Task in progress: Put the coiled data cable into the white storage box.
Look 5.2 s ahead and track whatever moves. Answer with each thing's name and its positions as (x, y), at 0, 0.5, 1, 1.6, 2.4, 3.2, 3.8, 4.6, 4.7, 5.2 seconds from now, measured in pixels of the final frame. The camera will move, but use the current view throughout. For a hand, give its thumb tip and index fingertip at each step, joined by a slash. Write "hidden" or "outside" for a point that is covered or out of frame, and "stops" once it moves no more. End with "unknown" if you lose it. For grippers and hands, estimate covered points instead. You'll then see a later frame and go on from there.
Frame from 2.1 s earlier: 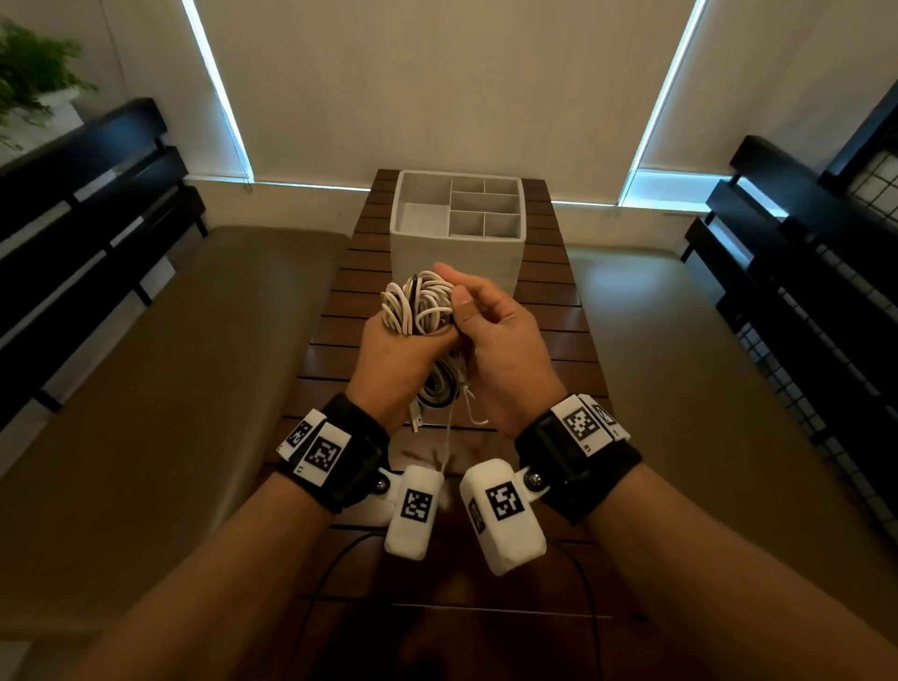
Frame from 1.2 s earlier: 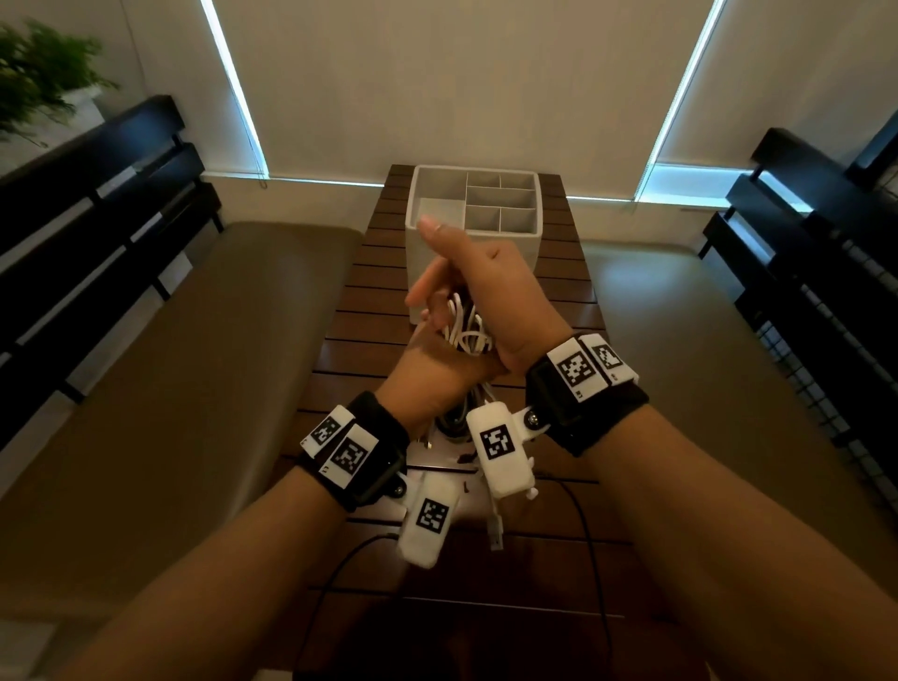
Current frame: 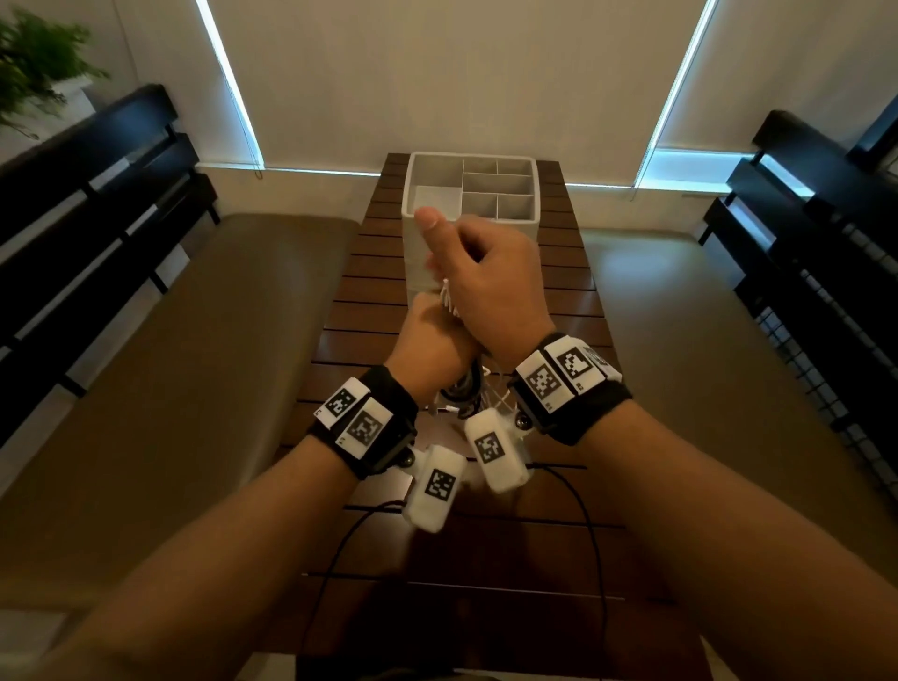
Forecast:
coiled white and black data cables: (457, 337) (455, 296) (462, 296) (414, 288) (440, 313) (444, 330) (448, 320) (443, 329) stops
left hand: (483, 322)/(489, 313) (512, 286)/(500, 280) (508, 297)/(488, 308) (468, 273)/(435, 276) (479, 289)/(487, 299) (478, 351)/(480, 325) (479, 340)/(485, 311) (487, 330)/(483, 325) (495, 334)/(487, 322) (484, 336)/(485, 323)
right hand: (429, 217)/(435, 262) (465, 346)/(428, 321) (436, 387)/(448, 381) (465, 388)/(490, 394) (480, 315)/(492, 327) (472, 351)/(479, 297) (471, 360)/(459, 302) (495, 300)/(493, 295) (492, 309)/(489, 296) (465, 343)/(469, 300)

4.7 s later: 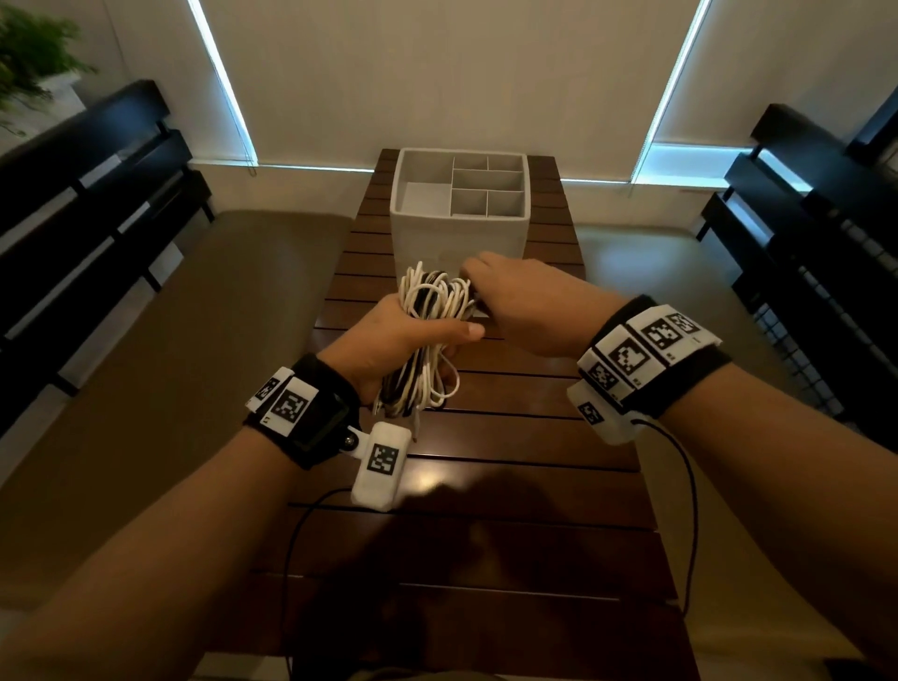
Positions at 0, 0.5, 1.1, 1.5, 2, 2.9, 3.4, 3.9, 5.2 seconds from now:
coiled white and black data cables: (427, 334) (425, 334) (419, 313) (417, 311) (411, 316) (449, 343) (444, 331) (435, 314) (453, 356)
left hand: (477, 335)/(469, 321) (466, 336)/(468, 323) (461, 290)/(462, 283) (457, 285)/(455, 278) (451, 293)/(448, 287) (496, 351)/(493, 303) (485, 328)/(484, 308) (473, 303)/(467, 288) (463, 352)/(469, 311)
right hand: (476, 309)/(472, 296) (447, 343)/(451, 300) (458, 321)/(442, 290) (453, 325)/(449, 248) (445, 354)/(437, 261) (424, 225)/(414, 284) (454, 214)/(440, 244) (411, 376)/(401, 366) (410, 244)/(419, 303)

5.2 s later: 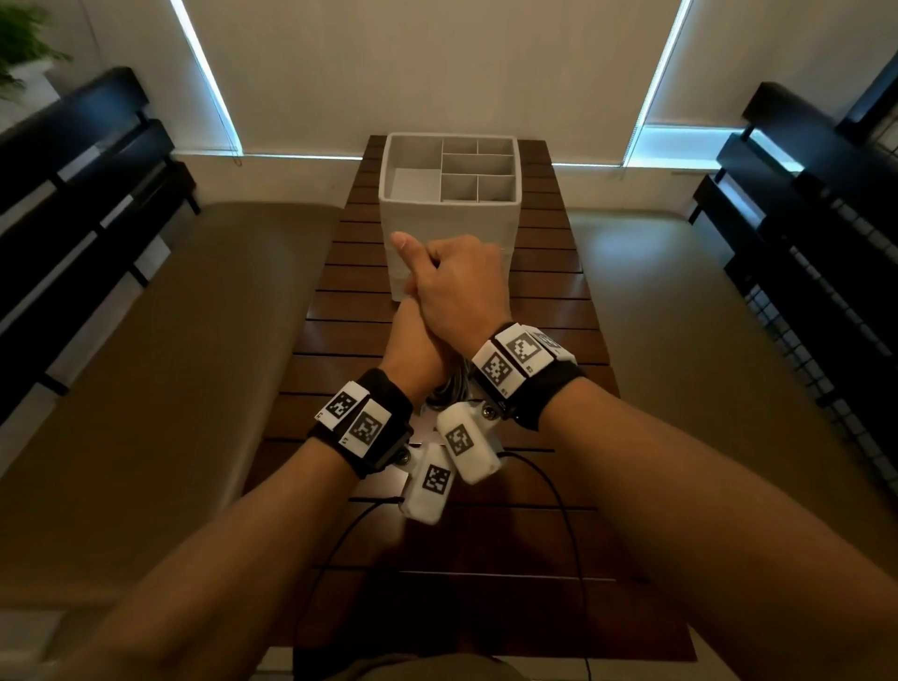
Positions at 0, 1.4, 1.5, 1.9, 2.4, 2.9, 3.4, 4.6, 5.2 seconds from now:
coiled white and black data cables: (446, 344) (425, 303) (424, 304) (390, 313) (368, 265) (372, 302) (366, 338) (359, 281) (439, 296)
white storage box: (450, 211) (450, 211) (450, 211) (450, 211) (448, 206) (447, 227) (448, 256) stops
translucent plastic drawer: (478, 289) (478, 289) (478, 289) (478, 289) (478, 289) (478, 289) (478, 289) (438, 344) (425, 349)
left hand: (457, 340)/(462, 298) (466, 297)/(453, 289) (464, 300)/(453, 292) (426, 293)/(419, 288) (391, 258)/(393, 254) (398, 295)/(388, 291) (390, 327)/(385, 307) (387, 260)/(370, 256) (451, 319)/(446, 279)
right hand: (399, 231)/(411, 291) (423, 388)/(422, 380) (420, 387)/(419, 377) (437, 317)/(443, 323) (506, 256)/(519, 232) (508, 280)/(515, 261) (501, 336)/(501, 341) (443, 374)/(436, 380) (480, 320)/(479, 344)

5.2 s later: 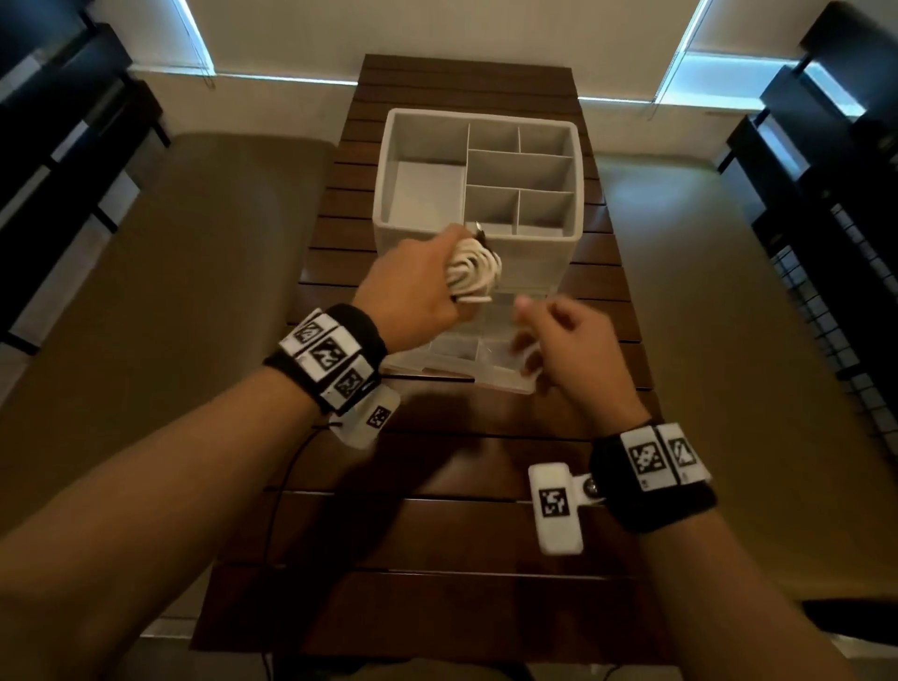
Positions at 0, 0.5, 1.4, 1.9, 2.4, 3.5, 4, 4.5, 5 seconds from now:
coiled white and black data cables: (466, 272) (485, 314) (451, 333) (437, 317) (455, 315) (462, 320) (453, 320) (461, 314) (454, 308)
translucent plastic drawer: (463, 357) (463, 357) (463, 357) (463, 357) (463, 357) (463, 357) (463, 357) (463, 357) (458, 331)
left hand: (480, 301)/(475, 251) (474, 350)/(485, 285) (451, 336)/(459, 310) (436, 356)/(448, 296) (441, 315)/(442, 294) (416, 258)/(405, 211) (411, 264)/(404, 219) stops
right hand: (518, 306)/(513, 332) (483, 310)/(490, 288) (459, 385)/(445, 337) (444, 321)/(468, 316) (468, 315)/(489, 300) (483, 294)/(491, 285) (463, 362)/(448, 300) (484, 358)/(463, 329) (497, 338)/(473, 302)

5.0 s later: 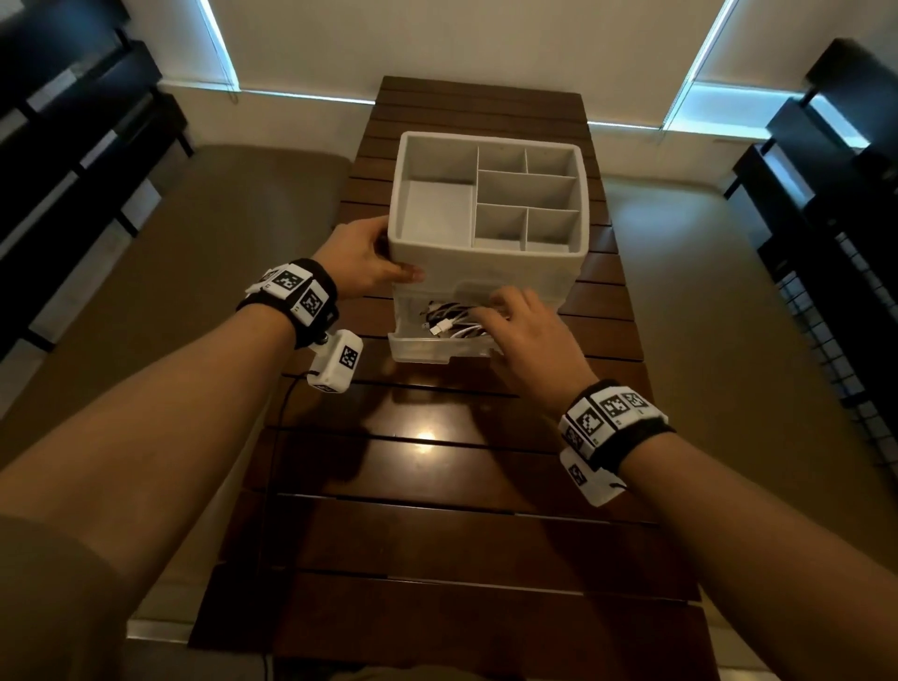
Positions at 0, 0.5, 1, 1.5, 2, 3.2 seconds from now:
coiled white and black data cables: (460, 320) (455, 313) (460, 315) (454, 311) (477, 311) hidden
translucent plastic drawer: (463, 341) (469, 333) (471, 333) (474, 330) stops
left hand: (422, 278)/(417, 234) (420, 278)/(415, 235) (423, 280)/(416, 235) (427, 280)/(418, 237) (428, 341)/(403, 279) (420, 320)/(414, 278)
right hand: (501, 351)/(478, 315) (480, 339)/(471, 319) (481, 334)/(482, 333) (468, 338)/(463, 316) (531, 337)/(571, 283) (541, 334)/(547, 301)

